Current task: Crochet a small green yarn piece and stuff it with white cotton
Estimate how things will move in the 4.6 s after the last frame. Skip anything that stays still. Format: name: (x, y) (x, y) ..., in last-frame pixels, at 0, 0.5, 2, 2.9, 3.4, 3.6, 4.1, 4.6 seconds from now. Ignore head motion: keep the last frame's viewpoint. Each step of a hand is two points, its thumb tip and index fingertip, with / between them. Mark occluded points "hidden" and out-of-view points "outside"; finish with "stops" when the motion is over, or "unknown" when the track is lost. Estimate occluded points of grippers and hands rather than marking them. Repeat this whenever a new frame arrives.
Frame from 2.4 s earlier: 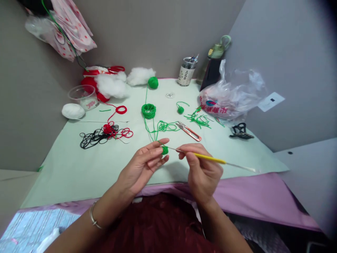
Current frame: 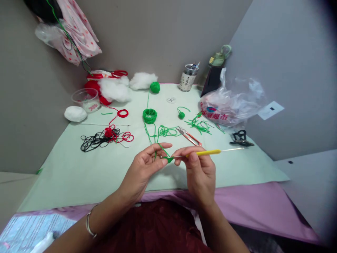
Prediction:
yellow-handled crochet hook: (207, 153) (215, 163) (213, 164) (218, 159) (222, 164) (206, 161) (213, 173) (207, 177)
small green crochet piece: (169, 160) (171, 153) (178, 160) (172, 157) (171, 154) (175, 158) (169, 159) (168, 158)
left hand: (171, 158)/(170, 146) (173, 153)/(173, 143) (181, 159)/(181, 146) (175, 155)/(175, 143) (173, 152)/(177, 145) (177, 156)/(177, 145) (172, 159)/(175, 146) (171, 159)/(176, 146)
right hand: (191, 153)/(181, 155) (192, 159)/(183, 158) (189, 155)/(183, 156) (196, 155)/(187, 157) (196, 156)/(189, 155) (187, 154)/(180, 156) (190, 165)/(181, 162) (186, 166)/(175, 164)

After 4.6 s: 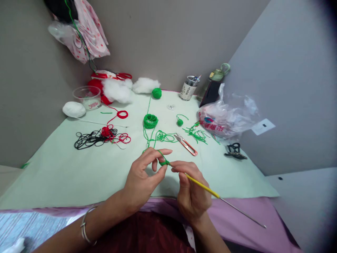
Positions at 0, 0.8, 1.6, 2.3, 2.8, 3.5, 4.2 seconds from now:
yellow-handled crochet hook: (201, 185) (182, 191) (206, 178) (212, 182) (183, 207) (199, 187) (213, 169)
loose coil of green yarn: (151, 121) (151, 124) (152, 124) (152, 124) (152, 124) (153, 127) (153, 128)
right hand: (181, 172)/(171, 170) (173, 170)/(167, 164) (183, 169)/(176, 166) (187, 172)/(181, 170) (172, 175)/(165, 170) (180, 172)/(172, 166) (192, 163)/(184, 162)

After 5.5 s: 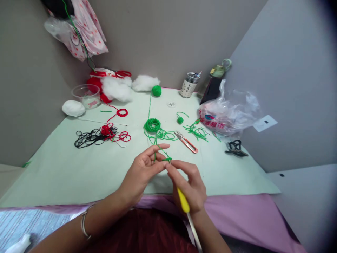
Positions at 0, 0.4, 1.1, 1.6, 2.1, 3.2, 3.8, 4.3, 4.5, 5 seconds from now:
yellow-handled crochet hook: (183, 200) (203, 167) (201, 164) (200, 182) (215, 171) (205, 163) (210, 163) (208, 163) (207, 160) (203, 162)
small green crochet piece: (167, 160) (168, 162) (171, 163) (164, 162) (166, 160) (169, 164) (168, 164) (169, 165) (170, 167) (172, 166)
loose coil of green yarn: (153, 125) (153, 128) (154, 129) (153, 129) (154, 133) stops
left hand: (171, 160)/(169, 146) (171, 161)/(173, 147) (174, 162)/(177, 148) (169, 162)/(171, 148) (169, 159)/(171, 147) (172, 162)/(173, 151) (170, 162)/(173, 153) (171, 163)/(173, 154) (172, 164)/(173, 150) (173, 163)/(170, 143)
right hand: (173, 173)/(164, 167) (183, 160)/(176, 161) (183, 158)/(177, 158) (184, 165)/(175, 163) (191, 163)/(183, 162) (189, 158)/(181, 157) (193, 160)/(184, 160) (191, 160)/(183, 161) (193, 158)/(186, 162) (188, 159)/(181, 161)

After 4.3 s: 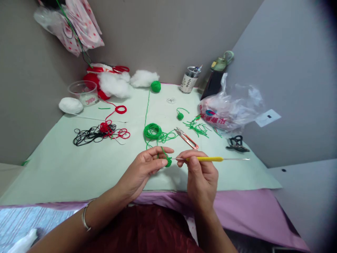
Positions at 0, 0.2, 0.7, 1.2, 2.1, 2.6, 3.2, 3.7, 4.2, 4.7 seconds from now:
yellow-handled crochet hook: (209, 159) (207, 156) (204, 158) (211, 157) (192, 182) (205, 161) (206, 176) (214, 167) (205, 174) (205, 155)
left hand: (171, 159)/(173, 150) (171, 160)/(173, 146) (173, 160)/(169, 139) (174, 158)/(165, 135) (176, 158)/(170, 138) (175, 161)/(176, 147) (170, 160)/(171, 147) (169, 155)/(172, 143) (172, 156)/(175, 148) (174, 162)/(174, 148)
right hand: (192, 156)/(183, 158) (193, 154)/(185, 158) (188, 155)/(181, 157) (195, 155)/(185, 158) (175, 165)/(169, 158) (185, 156)/(178, 156) (184, 167)/(175, 164) (192, 159)/(183, 160) (183, 162)/(177, 158) (191, 154)/(182, 156)

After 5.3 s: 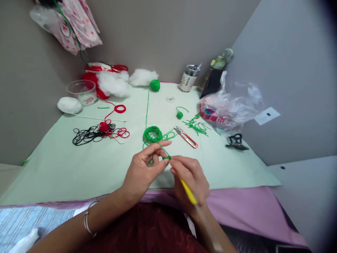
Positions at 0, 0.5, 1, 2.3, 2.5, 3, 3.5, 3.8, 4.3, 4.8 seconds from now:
yellow-handled crochet hook: (189, 192) (205, 164) (203, 159) (202, 152) (204, 152) (209, 160) (197, 188) (188, 190) (203, 167) (206, 163)
loose coil of green yarn: (153, 135) (152, 138) (152, 139) (152, 139) (152, 139) (152, 139) (151, 139) (151, 139) (151, 142) (151, 142)
right hand: (175, 167)/(166, 161) (183, 156)/(175, 155) (186, 155)/(178, 156) (191, 150)/(184, 152) (192, 150)/(184, 154) (190, 157)/(181, 158) (179, 170)/(171, 167) (172, 168)/(167, 161) (183, 156)/(175, 155) (187, 156)/(179, 156)

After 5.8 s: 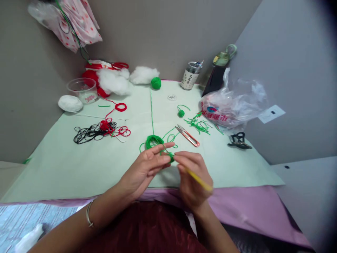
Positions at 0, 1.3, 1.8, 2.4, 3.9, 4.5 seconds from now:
yellow-handled crochet hook: (200, 181) (213, 163) (216, 162) (209, 161) (204, 175) (211, 155)
right hand: (179, 164)/(173, 158) (192, 158)/(181, 155) (193, 156)/(184, 156) (188, 155)/(180, 155) (183, 162)/(177, 156) (193, 154)/(183, 154)

